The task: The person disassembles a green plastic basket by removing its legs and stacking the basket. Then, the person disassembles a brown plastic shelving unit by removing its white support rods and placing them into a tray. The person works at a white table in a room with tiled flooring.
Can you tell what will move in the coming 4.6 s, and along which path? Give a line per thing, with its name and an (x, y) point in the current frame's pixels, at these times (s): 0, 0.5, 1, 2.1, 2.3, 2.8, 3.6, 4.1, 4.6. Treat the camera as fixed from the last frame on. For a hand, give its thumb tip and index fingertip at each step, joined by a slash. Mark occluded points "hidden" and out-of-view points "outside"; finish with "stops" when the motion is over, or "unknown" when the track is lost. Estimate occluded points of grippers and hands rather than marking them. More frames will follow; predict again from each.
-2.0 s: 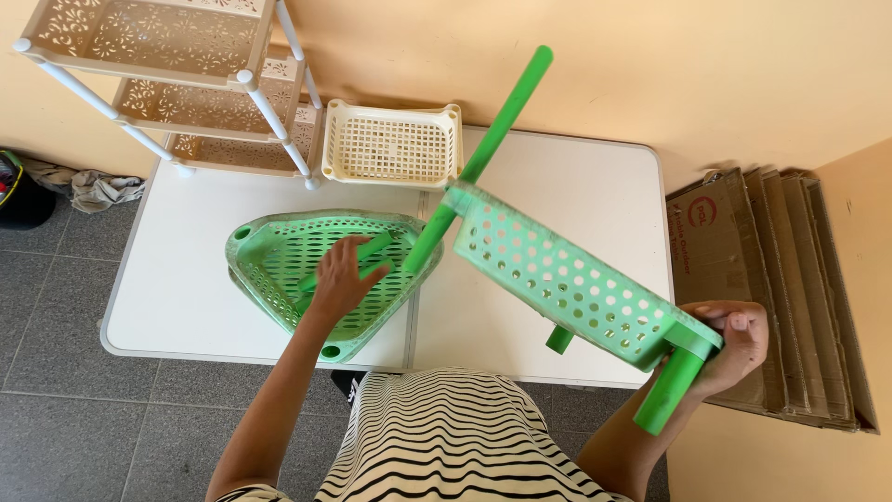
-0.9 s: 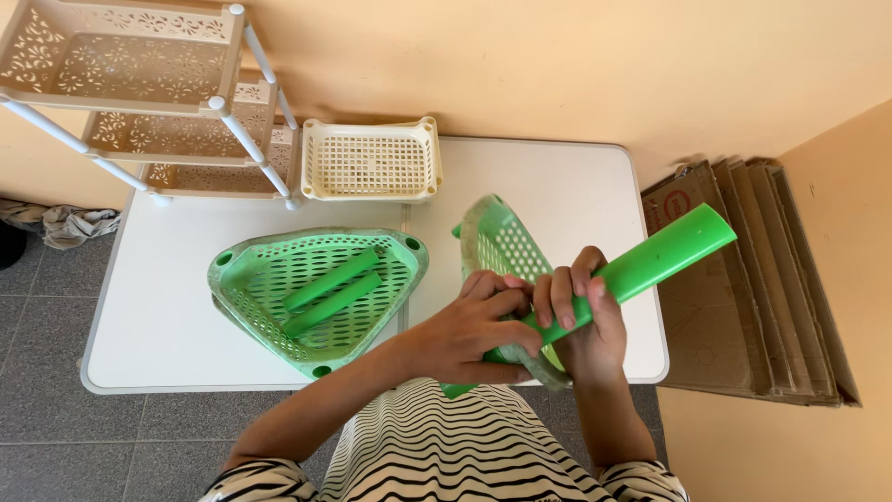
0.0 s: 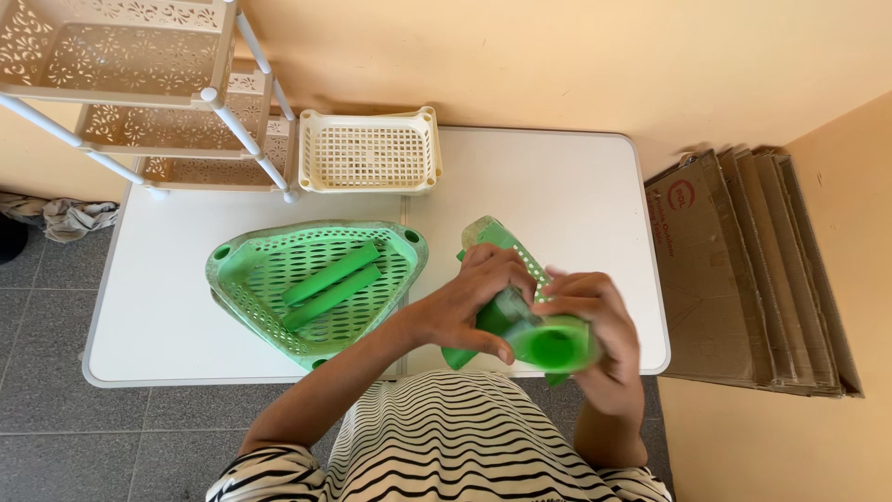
green triangular basket: (505, 265) (525, 296) (547, 300) (535, 304) (521, 273) (513, 236) (516, 240) (463, 200) (445, 196)
long green tube: (555, 346) (480, 282) (385, 251) (336, 271) stops
short green leg: (471, 342) (463, 329) (509, 311) (532, 364) (545, 303) (538, 270) (574, 284) (565, 319) (546, 347)
short green leg: (461, 255) (464, 282) (467, 304) (460, 333) (458, 340) (467, 322) (479, 326) (510, 325) (508, 343)
short green leg: hidden hidden (634, 349) (612, 287) (608, 275) (572, 202) (581, 202) (541, 150) (520, 166)
left hand: (511, 367)/(529, 302) (464, 293)/(484, 265) (396, 258)/(395, 233) (519, 321)/(537, 287) (504, 263)/(520, 248) (490, 247)/(496, 232) (493, 232)/(491, 217) (394, 137)/(405, 122) (365, 73)/(412, 70)
right hand: (547, 342)/(545, 308) (498, 305)/(533, 278) (569, 278)/(623, 256) (572, 281)/(594, 260) (582, 274)/(617, 249) (529, 296)/(570, 270) (573, 311)/(611, 294) (559, 305)/(556, 301) (514, 352)/(511, 326)

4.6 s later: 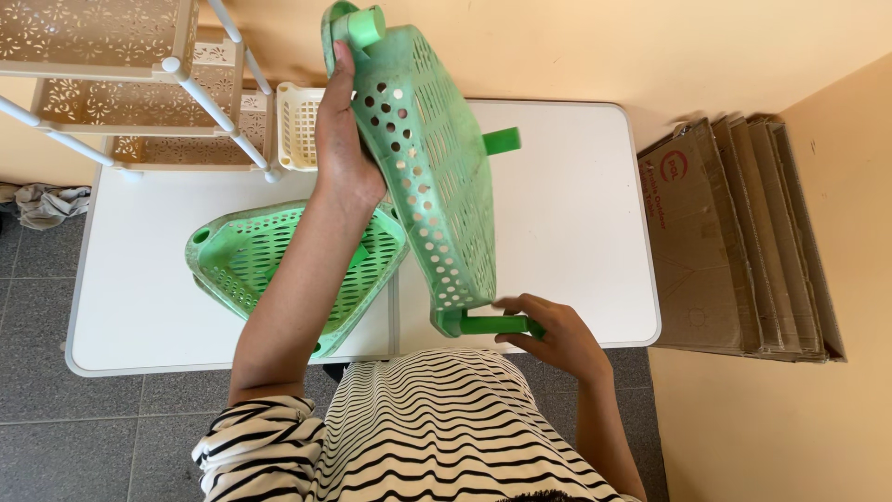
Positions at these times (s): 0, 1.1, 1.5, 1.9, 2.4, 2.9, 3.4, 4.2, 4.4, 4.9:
green triangular basket: (425, 174) (514, 239) (517, 248) (513, 235) (508, 235) (523, 274) (451, 168) (490, 239) (488, 218) (520, 237)
short green leg: (534, 328) (549, 331) (552, 331) (553, 329) (547, 347) (661, 362) (589, 326) (552, 322) (544, 331) (548, 334)
short green leg: (495, 325) (536, 293) (541, 289) (546, 284) (552, 296) (736, 341) (611, 298) (579, 304) (573, 311) (587, 328)
short green leg: (502, 141) hidden hidden hidden hidden (547, 358) (521, 262) (531, 286) (527, 293) (538, 300)
left hand: (332, 42)/(386, 39) (480, 312)/(484, 264) (486, 308)/(486, 263) (489, 308)/(485, 262) (495, 312)/(492, 270) (453, 321)/(462, 272) (382, 207)/(370, 144) (499, 317)/(477, 224) (494, 313)/(481, 219) (493, 297)/(498, 262)
right hand: (501, 333)/(498, 307) (548, 315)/(552, 276) (561, 301)/(561, 272) (574, 290)/(571, 267) (541, 303)/(550, 278) (761, 349)/(740, 318) (584, 288)/(590, 271) (556, 288)/(554, 287) (551, 298)/(551, 278) (544, 331)/(558, 286)

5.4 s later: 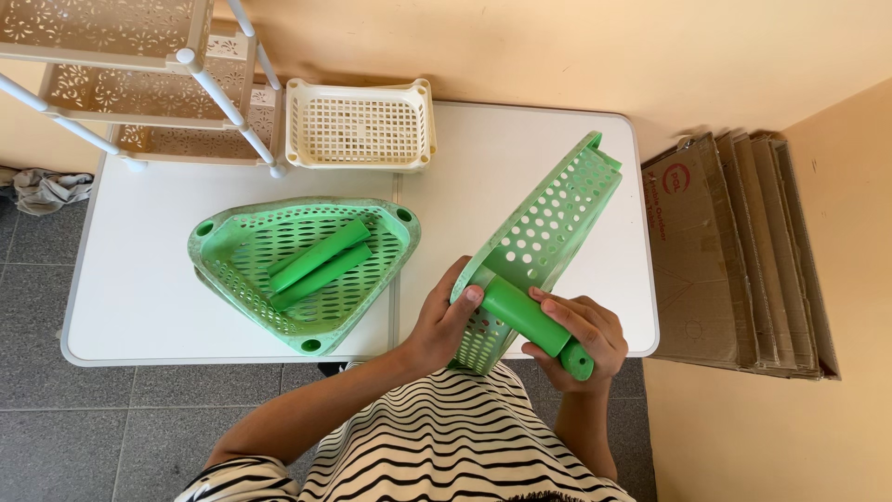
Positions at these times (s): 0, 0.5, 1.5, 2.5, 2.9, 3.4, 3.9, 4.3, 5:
green triangular basket: (537, 248) (471, 217) (271, 183) (323, 262) (320, 260) (321, 266) (481, 227) (530, 174) (534, 148)
stack of green triangular baskets: (304, 269) (304, 269) (304, 269) (304, 269) (304, 269) (310, 277) (464, 240) (509, 191) (514, 168)
short green leg: (576, 333) (597, 331) hidden hidden hidden hidden hidden hidden hidden
short green leg: (576, 363) (636, 329) hidden hidden hidden hidden hidden hidden hidden
short green leg: (527, 317) (623, 287) hidden hidden hidden hidden hidden hidden hidden
left hand: (470, 284)/(485, 272) (366, 251)/(391, 232) (241, 353)/(221, 297) (307, 352)/(324, 320) (135, 294)/(160, 272) (223, 273)/(231, 266) (398, 225)/(372, 223) (456, 174)/(429, 188) (458, 150)/(431, 158)
right hand: (525, 348)/(555, 309) (649, 311)/(650, 274) (393, 225)/(376, 233) (402, 259)/(416, 251) (431, 252)/(434, 251) (396, 263)/(410, 259) (559, 235)/(541, 222) (609, 173)/(590, 168) (608, 152)/(588, 157)

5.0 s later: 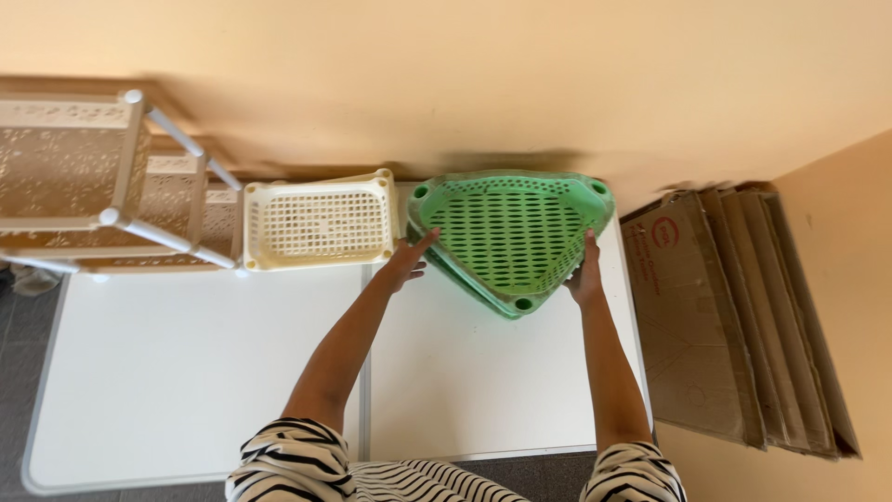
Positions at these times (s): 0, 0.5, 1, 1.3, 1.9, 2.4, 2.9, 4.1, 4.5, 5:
green triangular basket: (513, 234) (488, 230) stops
stack of green triangular baskets: (495, 254) (462, 255) stops
brown shelving unit with white rods: (105, 195) (105, 195) (105, 195) (122, 199) (78, 333) (102, 352) outside outside outside outside
brown perforated tray: (56, 165) (56, 165) (56, 165) (68, 165) (1, 310) (25, 365) outside outside outside outside
left hand: (436, 235)/(413, 235) (295, 322)/(301, 308) (7, 221)/outside (5, 212)/(0, 203) outside outside/(32, 394) outside outside outside outside
right hand: (590, 231)/(571, 226) (528, 263)/(568, 262) (256, 260)/(283, 225) (215, 212)/(233, 202) (229, 337)/(231, 308) (189, 468)/(216, 369) outside outside outside outside

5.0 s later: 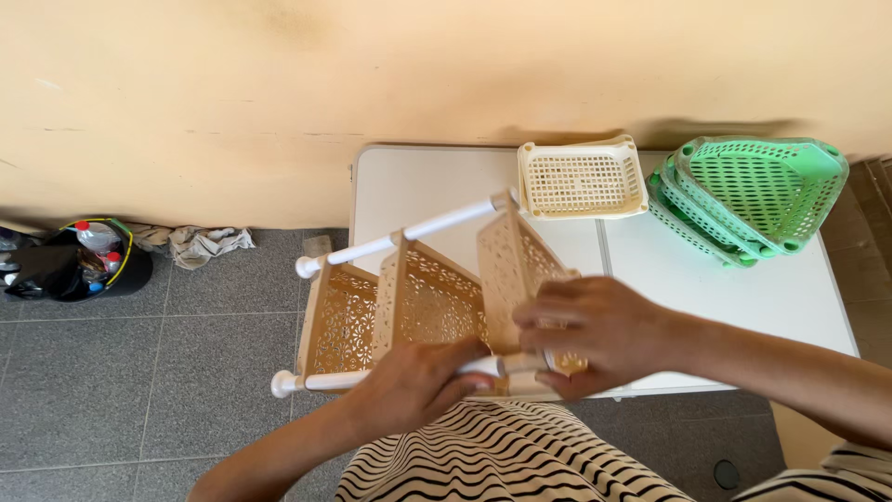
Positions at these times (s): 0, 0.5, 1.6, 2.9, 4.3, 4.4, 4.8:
brown shelving unit with white rods: (429, 310) (444, 311) (454, 375) (451, 278) (412, 315) (417, 320) (407, 323)
brown perforated tray: (530, 293) (546, 290) (557, 367) (561, 274) (519, 309) (523, 308) (565, 314)
left hand: (486, 381)/(486, 357) (516, 384)/(511, 361) (496, 337)/(490, 324) (501, 373)/(500, 347) (479, 430)/(466, 390) (482, 434)/(468, 395) (477, 458)/(460, 421)
right hand: (539, 373)/(528, 352) (507, 208)/(509, 210) (517, 332)/(524, 319) (548, 116)/(548, 140) (513, 425)/(519, 402) (515, 429)/(522, 407) (567, 444)/(569, 425)

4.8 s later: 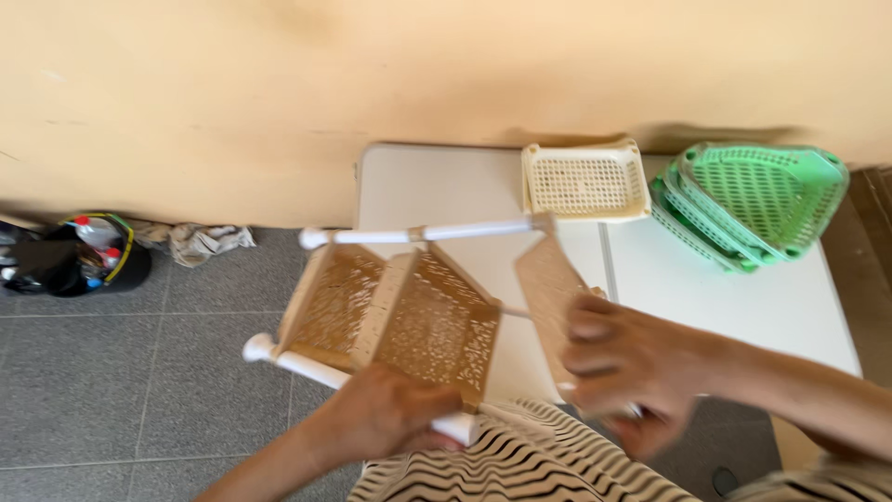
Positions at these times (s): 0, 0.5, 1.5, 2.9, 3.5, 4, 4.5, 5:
brown shelving unit with white rods: (411, 321) (428, 320) (456, 334) (397, 333) (414, 324) (438, 330) (436, 339) (440, 339)
brown perforated tray: (571, 314) (551, 329) (573, 313) (594, 265) (569, 293) (578, 295) stops
left hand: (480, 457)/(463, 420) (500, 445)/(483, 410) (512, 333)/(500, 316) (392, 345)/(380, 337) (420, 328)/(406, 302) (511, 335)/(498, 300) (463, 366)/(449, 335) (499, 393)/(488, 357)
right hand: (572, 444)/(573, 425) (547, 248)/(549, 216) (519, 310)/(538, 303) (694, 272)/(676, 271) (630, 317)/(637, 326) (554, 308)/(541, 287) (529, 343)/(522, 317) (501, 368)/(509, 352)

